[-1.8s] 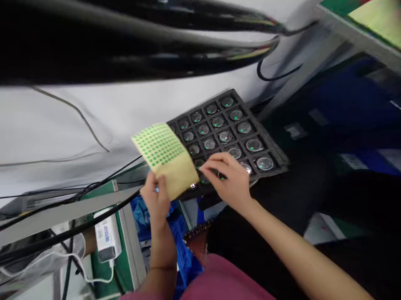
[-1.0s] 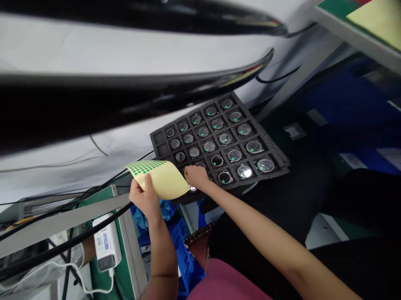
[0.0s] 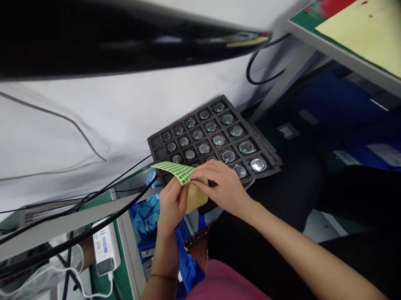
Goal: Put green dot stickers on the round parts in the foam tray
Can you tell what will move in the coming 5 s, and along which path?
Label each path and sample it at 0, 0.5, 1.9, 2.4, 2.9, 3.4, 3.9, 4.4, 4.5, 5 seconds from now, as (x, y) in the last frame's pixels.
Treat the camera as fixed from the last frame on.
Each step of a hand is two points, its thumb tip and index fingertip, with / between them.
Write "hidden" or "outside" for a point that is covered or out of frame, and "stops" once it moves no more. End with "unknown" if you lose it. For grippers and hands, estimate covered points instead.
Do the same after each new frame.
yellow sheet of green dot stickers: (186, 180) (182, 173) (148, 177) (154, 175) (172, 180) (187, 185) (184, 185) (184, 184) (185, 183) (208, 189)
left hand: (186, 184)/(194, 181) (184, 180)/(189, 179) (138, 179)/(134, 177) (146, 177)/(142, 174) (168, 183)/(168, 181) (185, 190)/(189, 188) (183, 190)/(186, 194) (178, 186)/(179, 205) (176, 186)/(179, 202) (190, 169)/(193, 170)
right hand: (193, 177)/(191, 181) (191, 178)/(185, 182) (177, 160)/(177, 163) (173, 158)/(176, 157) (181, 170)/(178, 171) (193, 181)/(188, 182) (192, 179)/(187, 182) (192, 180)/(188, 183) (194, 181)/(189, 185) (174, 145)/(174, 148)

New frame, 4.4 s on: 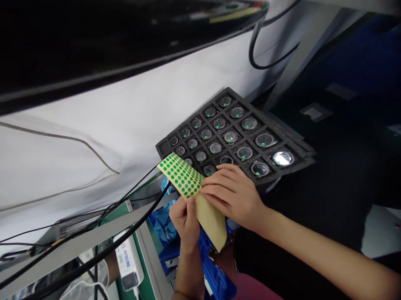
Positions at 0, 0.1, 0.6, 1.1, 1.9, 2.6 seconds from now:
yellow sheet of green dot stickers: (197, 194) (197, 193) (226, 194) (214, 174) (205, 171) (213, 185)
left hand: (190, 198)/(194, 217) (188, 197)/(194, 214) (203, 173)/(207, 174) (201, 172)/(206, 171) (198, 174)/(198, 186) (198, 173)/(197, 178)
right hand: (204, 190)/(200, 193) (206, 192)/(201, 196) (182, 150)/(183, 152) (173, 149)/(178, 152) (212, 173)/(208, 173) (212, 169)/(212, 175)

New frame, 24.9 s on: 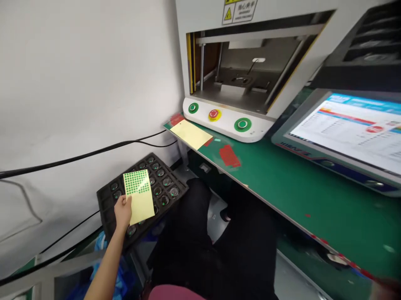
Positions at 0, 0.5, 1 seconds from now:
yellow sheet of green dot stickers: (139, 195) (238, 216) (313, 184)
left hand: (132, 197)/(132, 199) (190, 198)/(191, 198) (188, 164)/(192, 160)

